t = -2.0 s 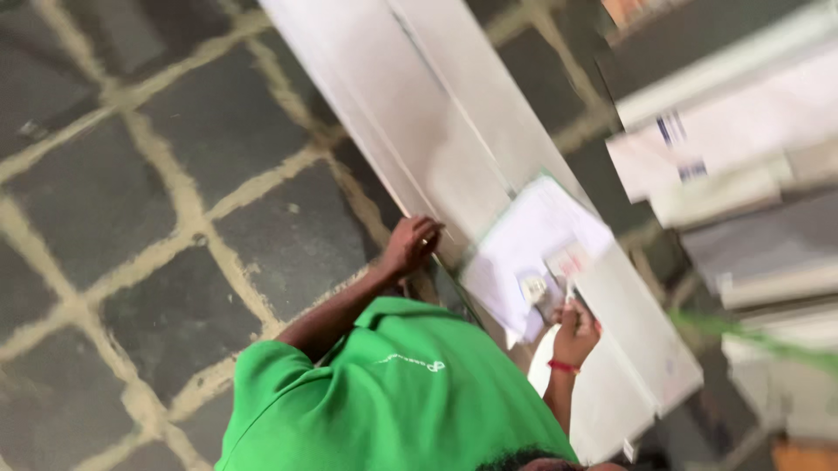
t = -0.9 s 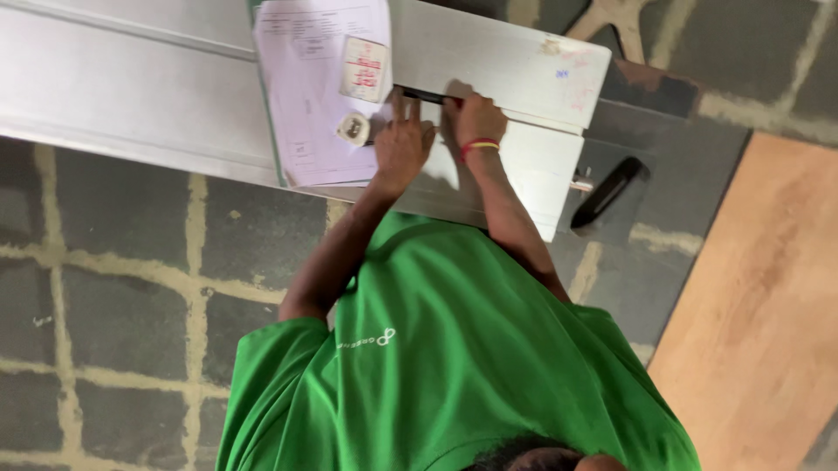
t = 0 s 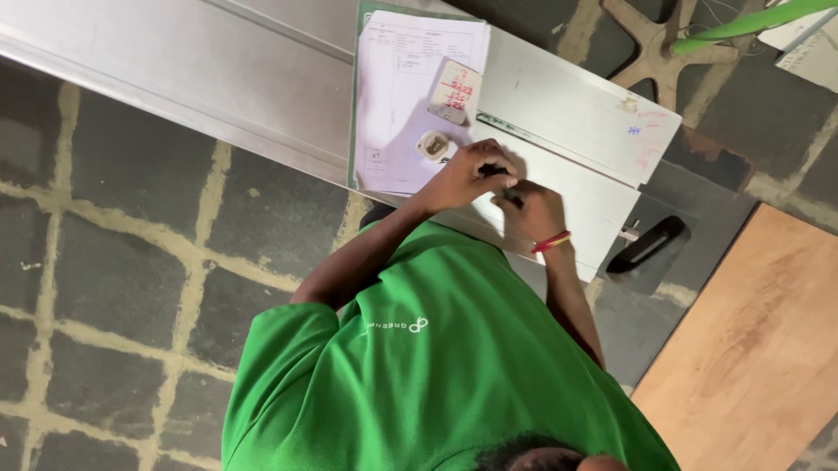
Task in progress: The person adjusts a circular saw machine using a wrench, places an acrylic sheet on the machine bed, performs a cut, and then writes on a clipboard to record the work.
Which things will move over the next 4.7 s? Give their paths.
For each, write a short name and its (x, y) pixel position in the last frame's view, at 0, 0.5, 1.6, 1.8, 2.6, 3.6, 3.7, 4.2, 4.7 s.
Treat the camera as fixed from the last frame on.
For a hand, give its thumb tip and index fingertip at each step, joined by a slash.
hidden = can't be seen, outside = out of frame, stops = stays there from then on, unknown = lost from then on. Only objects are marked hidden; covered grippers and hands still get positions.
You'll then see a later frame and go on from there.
black marker pen: (501, 183) (452, 151) (442, 79) (422, 102) (460, 288) (433, 177) (428, 177) (386, 180) (396, 93)
red marker cap: (500, 161) (416, 170) (378, 144) hidden hidden (382, 151) (380, 149) (348, 124) hidden
small block with red writing: (456, 92) (456, 92) (443, 97) (460, 109) (527, 156) stops
white tape measure: (435, 147) (435, 147) (435, 147) (449, 84) (498, 188) stops
printed paper sheet with drawing: (416, 105) (416, 105) (416, 105) (416, 105) (416, 105) (416, 105) (416, 105) (348, 76) (332, 84)
printed paper sheet with table: hidden hidden hidden hidden hidden hidden hidden (399, 93) (372, 59)
left hand: (514, 180)/(514, 169) (411, 181)/(401, 182) (377, 149)/(377, 141) (376, 154)/(384, 140) (402, 160)/(401, 127) (396, 151)/(397, 126) (397, 149)/(396, 127) (377, 120)/(378, 119) (346, 121)/(354, 118)
right hand: (499, 197)/(509, 187) (433, 154)/(431, 165) (419, 108)/(428, 70) (405, 135)/(416, 99) (460, 285)/(449, 260) (420, 188)/(429, 167) (420, 184)/(425, 168) (372, 188)/(373, 181) (387, 99)/(389, 89)

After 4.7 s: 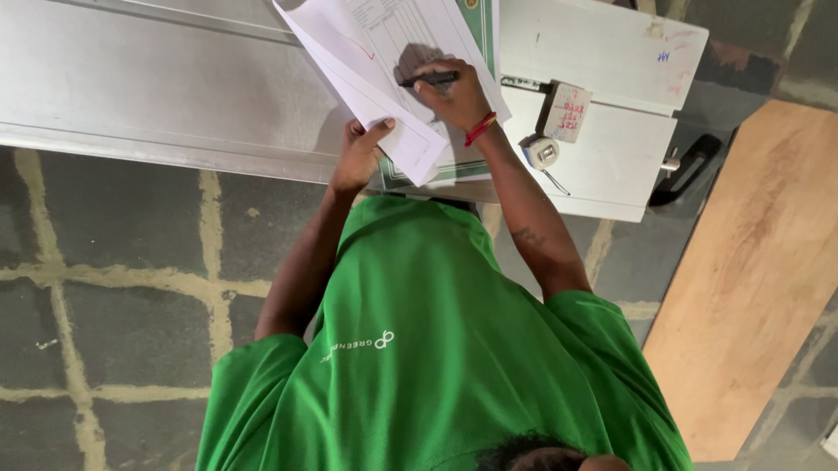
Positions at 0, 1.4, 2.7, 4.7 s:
black marker pen: (429, 79) (497, 114) (492, 117) (477, 108)
red marker cap: hidden (435, 106) (458, 116) (481, 75)
printed paper sheet with drawing: (360, 85) (213, 10) outside hidden
printed paper sheet with table: (426, 46) (426, 46) (370, 26) hidden
left hand: (388, 122)/(395, 117) (442, 118)/(443, 90) outside unknown
right hand: (421, 88)/(421, 76) (486, 110)/(483, 106) (482, 120)/(479, 111) (464, 113)/(465, 91)

